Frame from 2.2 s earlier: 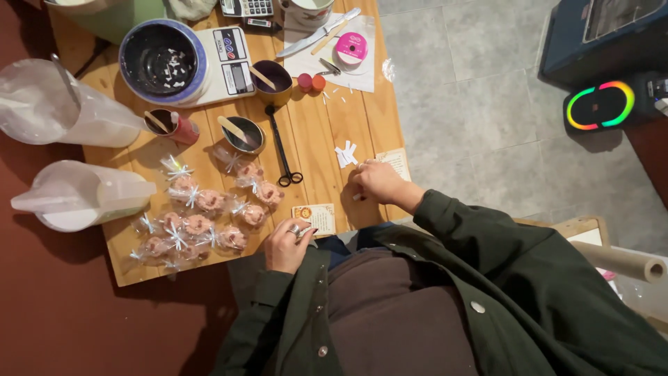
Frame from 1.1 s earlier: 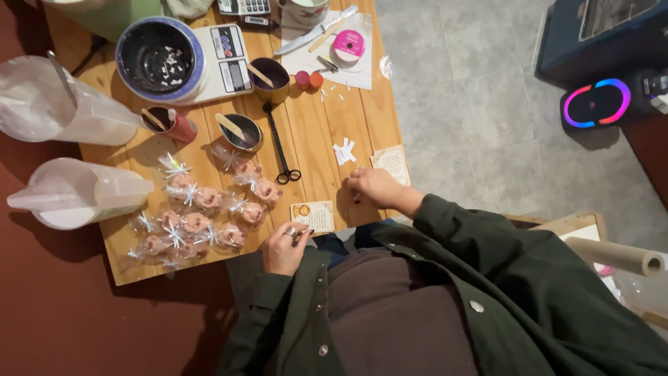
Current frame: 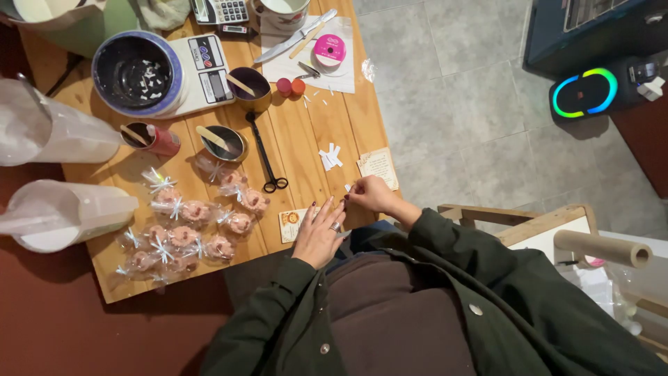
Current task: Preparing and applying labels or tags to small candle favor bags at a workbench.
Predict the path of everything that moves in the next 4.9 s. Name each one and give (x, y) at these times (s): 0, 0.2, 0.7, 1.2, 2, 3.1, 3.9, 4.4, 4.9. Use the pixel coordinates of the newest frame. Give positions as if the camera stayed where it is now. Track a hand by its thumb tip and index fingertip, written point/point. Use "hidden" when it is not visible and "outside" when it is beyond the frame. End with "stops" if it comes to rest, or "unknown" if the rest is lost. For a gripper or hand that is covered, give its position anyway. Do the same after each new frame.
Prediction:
small white adhesive strip: (347, 198) (342, 198) (330, 202) (362, 252) (382, 284) (379, 284) stops
left hand: (343, 238)/(344, 213) (339, 226)/(337, 206) (322, 208)/(320, 193) (351, 260)/(349, 244) (367, 289)/(369, 279) (366, 289)/(365, 280) stops
right hand: (349, 196)/(355, 197) (347, 194)/(355, 197) (343, 199)/(346, 199) (373, 258)/(386, 253) (396, 282)/(400, 282) (395, 279)/(397, 280) stops

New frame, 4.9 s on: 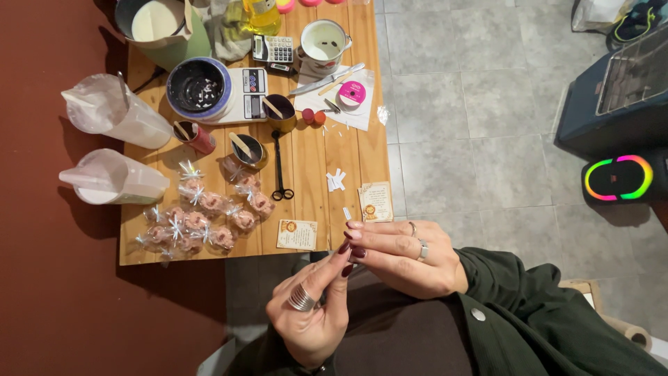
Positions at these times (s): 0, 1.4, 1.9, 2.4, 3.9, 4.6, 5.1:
small white adhesive strip: (351, 255) (352, 256) (360, 282) stops
left hand: (342, 262)/(340, 249) (340, 265)/(339, 250) (349, 283)/(351, 275) (347, 283)/(349, 276) (348, 283)/(349, 272) (345, 278)/(348, 267) (347, 280)/(348, 266)
right hand: (367, 255)/(362, 246) (363, 256)/(364, 246) (362, 281)/(378, 272) (363, 285)/(376, 274) (362, 281)/(374, 271) stops

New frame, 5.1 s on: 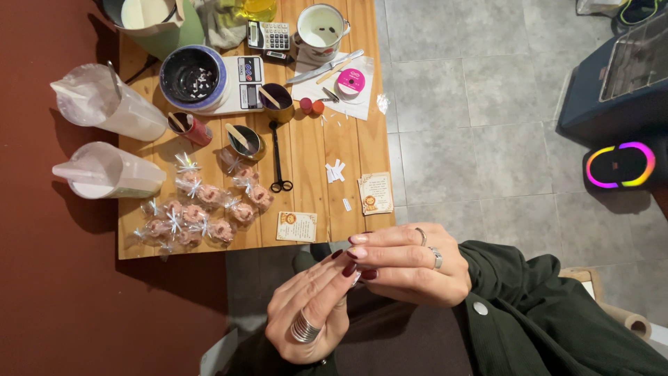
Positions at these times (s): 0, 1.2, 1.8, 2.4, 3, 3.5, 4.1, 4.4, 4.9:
small white adhesive strip: (357, 276) (352, 250) (299, 244) (301, 236) (289, 237) (300, 232) (339, 193) (345, 197) (346, 201)
left hand: (347, 277)/(348, 263) (340, 263)/(340, 250) (286, 243)/(295, 233) (299, 244)/(299, 236) (277, 234)/(286, 230) (290, 231)/(300, 227) (312, 246)/(297, 230) (309, 248)/(296, 231) (295, 242)/(297, 230)
right hand: (359, 276)/(374, 265) (359, 258)/(359, 255) (350, 224)/(353, 220) (308, 238)/(302, 232) (351, 196)/(349, 189) (315, 239)/(305, 232) (349, 196)/(351, 195) (356, 198)/(359, 197) (356, 203)/(358, 202)

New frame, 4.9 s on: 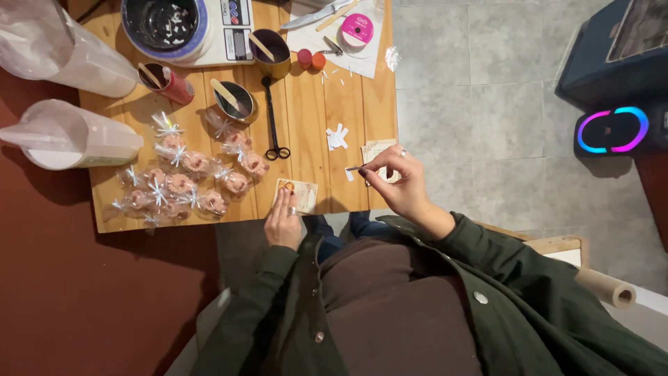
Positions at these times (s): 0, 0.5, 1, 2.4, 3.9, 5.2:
small white adhesive strip: (354, 168) (342, 200) (343, 203) hidden hidden hidden
printed lion card with white back: (297, 196) (311, 185) (324, 189) (333, 183) (377, 164) hidden
left hand: (289, 206)/(291, 194) (294, 182)/(302, 176) (321, 196)/(330, 189) (343, 205)/(334, 183) (290, 214)/(295, 209) (304, 212)/(302, 209)
right hand: (365, 170)/(367, 170) (358, 198)/(356, 195) (359, 200)/(357, 196) (357, 192)/(371, 170) (391, 154)/(390, 152) (353, 148)/(356, 128)

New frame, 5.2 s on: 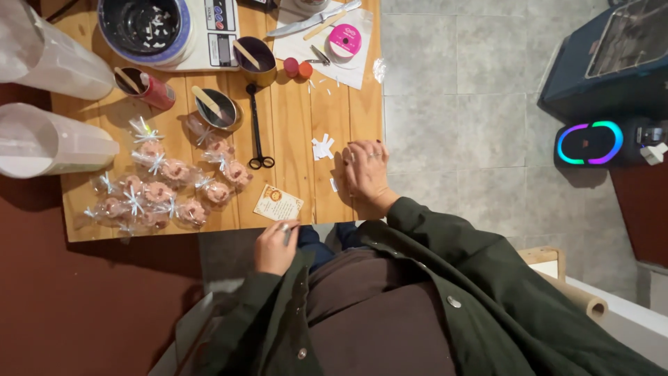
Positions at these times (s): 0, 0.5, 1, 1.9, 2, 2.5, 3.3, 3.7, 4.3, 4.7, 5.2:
small white adhesive strip: (334, 185) (334, 185) (334, 185) (334, 185) (334, 185) (334, 185) (339, 195) (342, 203) (374, 258) (379, 286) (383, 294)
stack of printed lion cards: (373, 181) (373, 181) (355, 181) (364, 186) (367, 187) (368, 183) (372, 172) stops
left hand: (297, 225)/(296, 222) (353, 207)/(348, 185) (357, 185)/(361, 163) (344, 183)/(345, 175) (359, 194)/(348, 178) (339, 206)/(334, 183) (283, 225)/(284, 215) (343, 221)/(342, 203) (365, 278)/(374, 262) (377, 304)/(383, 290) (381, 306)/(388, 295)
right hand: (348, 161)/(352, 141) (393, 158)/(395, 150) (376, 205)/(378, 188) (368, 203)/(365, 187) (373, 200)/(369, 192) (376, 192)/(377, 186) (340, 185)/(345, 181) (347, 205)/(352, 208) (392, 272)/(410, 274) (404, 297)/(415, 301) (409, 305)/(416, 304)

